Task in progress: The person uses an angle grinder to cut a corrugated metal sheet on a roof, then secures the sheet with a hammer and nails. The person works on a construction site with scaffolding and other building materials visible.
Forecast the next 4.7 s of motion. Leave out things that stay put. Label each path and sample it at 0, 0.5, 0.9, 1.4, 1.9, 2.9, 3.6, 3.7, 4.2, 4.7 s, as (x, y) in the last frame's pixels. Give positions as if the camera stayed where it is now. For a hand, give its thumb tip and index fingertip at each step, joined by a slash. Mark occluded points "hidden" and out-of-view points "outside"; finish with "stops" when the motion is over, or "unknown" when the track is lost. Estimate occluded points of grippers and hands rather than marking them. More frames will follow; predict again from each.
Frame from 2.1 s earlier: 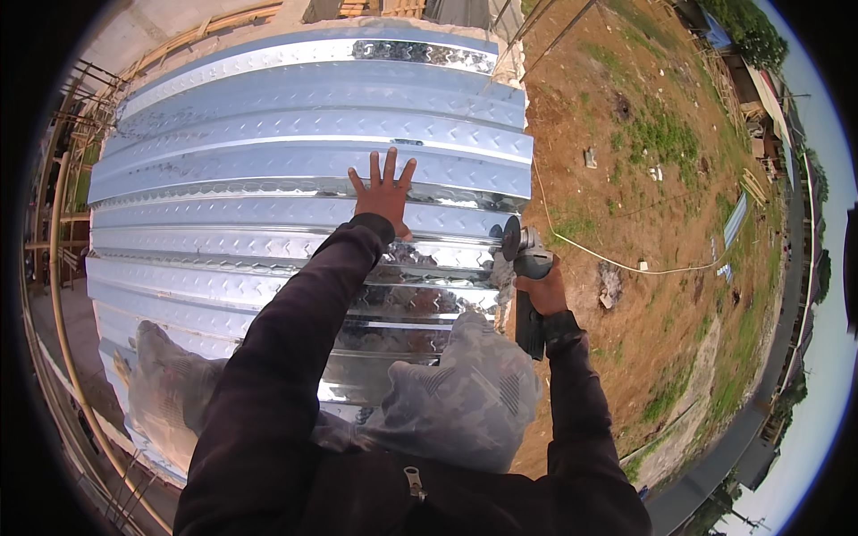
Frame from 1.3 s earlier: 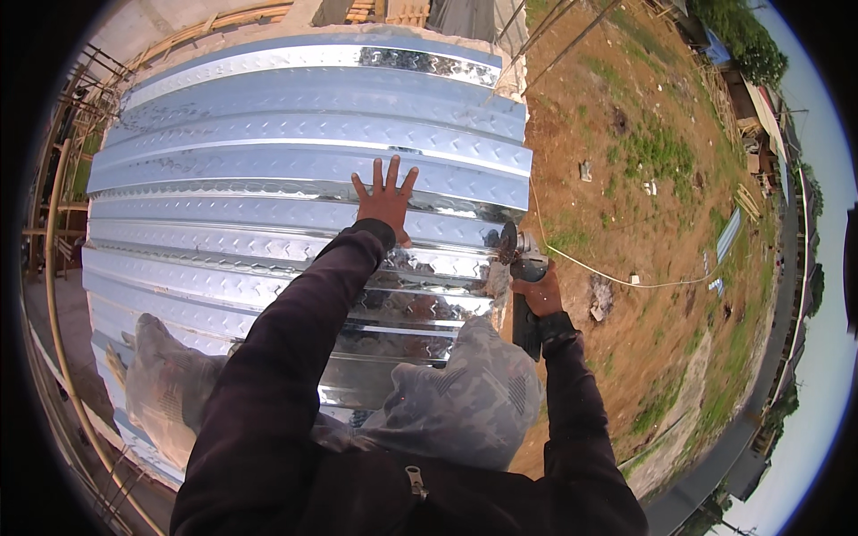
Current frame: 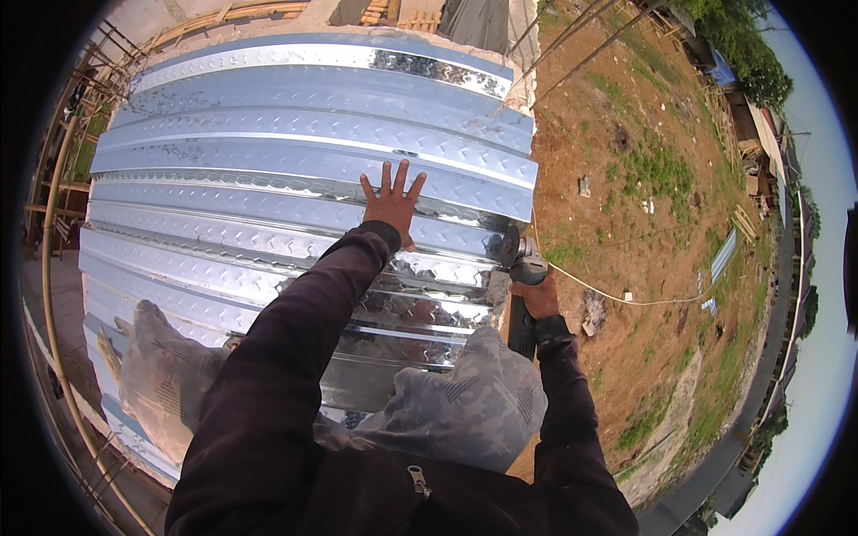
dark grey angle grinder: (524, 287) (524, 283) (524, 282) (525, 282) (525, 282) (526, 281) (533, 272) stops
right hand: (513, 285)/(536, 263) (512, 284)/(536, 262) (512, 283)/(535, 261) (512, 282)/(535, 262) (511, 282)/(534, 260) (515, 278)/(536, 258) (521, 268)/(546, 245) (522, 267)/(547, 245) (517, 272)/(538, 249) (517, 272)/(538, 250)

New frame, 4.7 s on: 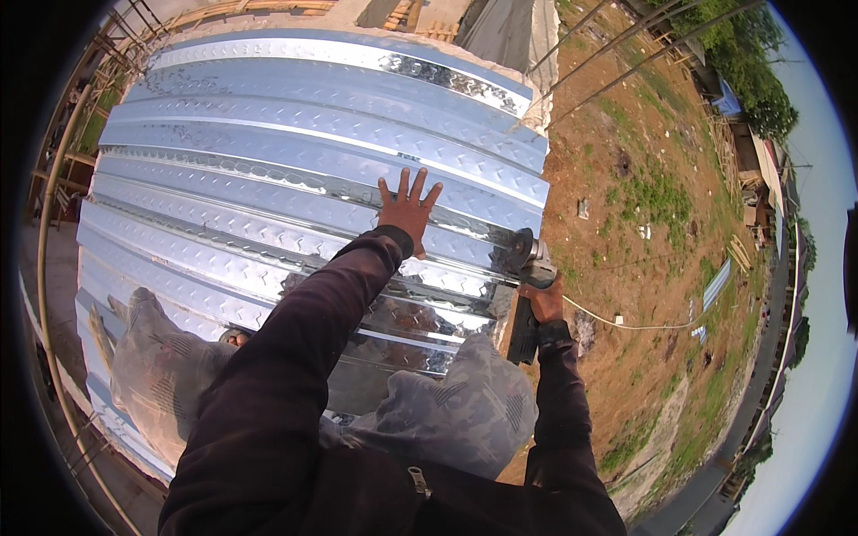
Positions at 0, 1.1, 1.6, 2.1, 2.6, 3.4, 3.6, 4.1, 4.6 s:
right hand: (521, 287)/(543, 267) (532, 294)/(554, 276) (521, 293)/(543, 274) (518, 294)/(541, 276) (518, 291)/(539, 272) (520, 289)/(543, 272) (519, 290)/(541, 272) (529, 278)/(552, 262) (527, 270)/(550, 253)

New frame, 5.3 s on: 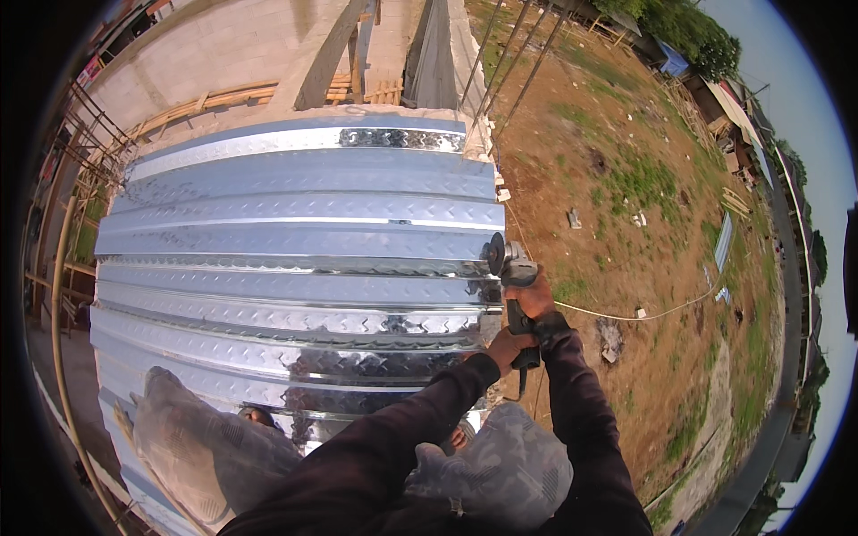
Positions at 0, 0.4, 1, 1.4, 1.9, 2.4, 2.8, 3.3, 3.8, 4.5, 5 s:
dark grey angle grinder: (516, 291) (519, 283) (517, 285) (539, 298) (570, 356) (558, 380) (544, 387) (517, 382) (511, 379) (515, 387) (519, 388)
left hand: (537, 339)/(538, 335) (538, 329)/(538, 324) (537, 332)/(538, 327) (536, 356)/(517, 326) (409, 371)/(419, 319) (417, 376)/(415, 336) (410, 373)/(411, 334) (404, 363)/(410, 328) (408, 366)/(410, 330) (415, 373)/(420, 336) (417, 374)/(419, 336)
right hand: (505, 292)/(525, 269) (507, 281)/(526, 258) (508, 284)/(525, 263) (537, 289)/(554, 272) (576, 344)/(582, 330) (561, 373)/(573, 355) (543, 382)/(557, 362) (518, 374)/(536, 355) (510, 370)/(529, 352) (520, 380)/(529, 366) (523, 381)/(532, 367)

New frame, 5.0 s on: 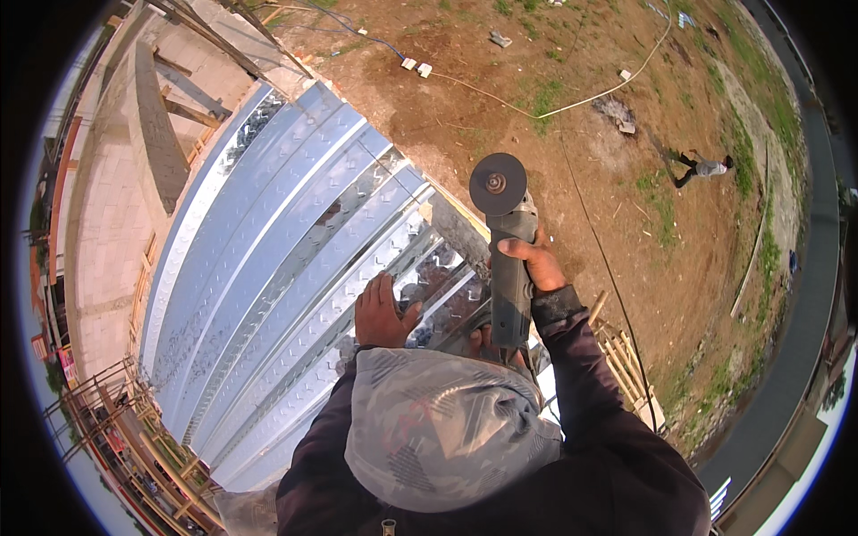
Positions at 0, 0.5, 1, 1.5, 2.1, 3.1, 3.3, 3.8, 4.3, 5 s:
dark grey angle grinder: (511, 251) (514, 239) (523, 235) (507, 208) (433, 145) (429, 141) (428, 137) (429, 139) (425, 135) (418, 132)
left hand: (416, 307)/(387, 276) (420, 302)/(392, 277) (421, 306)/(395, 279) (327, 244)/(281, 218) (330, 250)/(273, 202) stops
right hand: (504, 244)/(512, 217) (510, 235)/(509, 218) (518, 231)/(514, 207) (495, 210)/(497, 175) (413, 151)/(413, 119) (410, 152)/(412, 117) (410, 149)/(412, 113) (413, 146)/(414, 110) (410, 150)/(411, 111) (398, 144)/(399, 111)

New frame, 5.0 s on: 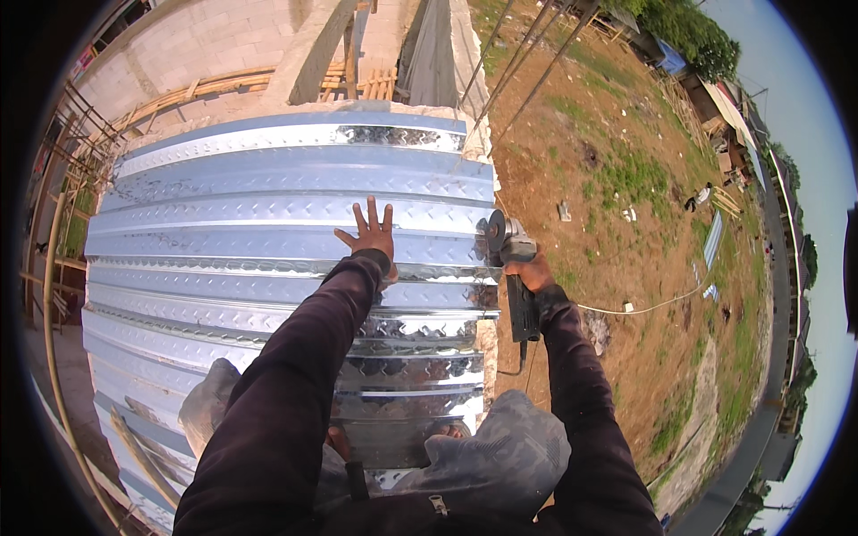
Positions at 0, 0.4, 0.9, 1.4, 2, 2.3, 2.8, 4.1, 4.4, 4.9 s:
dark grey angle grinder: (517, 269) (518, 267) (506, 260) (510, 256) (513, 247) (509, 244) (507, 246) (556, 282) (618, 315) (685, 280)
left hand: (390, 280)/(385, 206) (391, 279)/(385, 207) (393, 281)/(385, 206) (390, 280)/(382, 207) (390, 280)/(386, 207) (387, 282)/(381, 209) (388, 280)/(382, 208) (353, 274)/(381, 208) (361, 273)/(390, 209) (367, 268)/(396, 208)
right hand: (502, 266)/(517, 243) (501, 264)/(519, 242) (502, 256)/(517, 236) (497, 251)/(515, 230) (498, 246)/(512, 224) (500, 241)/(506, 229) (496, 246)/(509, 226) (546, 273)/(567, 251) (608, 307)/(632, 282) (664, 262)/(697, 236)

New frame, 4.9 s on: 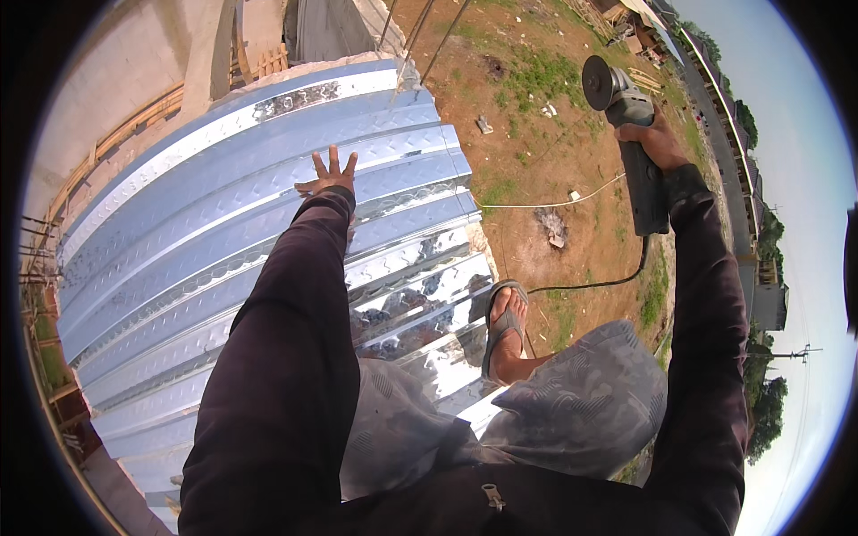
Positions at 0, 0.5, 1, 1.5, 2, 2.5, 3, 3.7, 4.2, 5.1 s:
dark grey angle grinder: (635, 139) (533, 123) (479, 138) (470, 143) (463, 144) (469, 145) (473, 145) (474, 144) (479, 140) (471, 137)
left hand: (343, 222)/(350, 157) (337, 206)/(352, 167) (341, 205)/(346, 173) (358, 221)/(348, 179) (482, 154)/(489, 163) (488, 156)/(495, 164) (493, 154)/(500, 160) (487, 146)/(493, 154) (489, 144)/(495, 150) (488, 139)/(495, 148)
right hand: (614, 127)/(634, 104) (519, 115)/(524, 98) (465, 132)/(466, 121) (457, 140)/(453, 129) (453, 143)/(450, 132) (455, 139)/(465, 129) (458, 144)/(458, 132) (453, 140)/(458, 131) (454, 139)/(460, 132) (453, 132)/(465, 129)

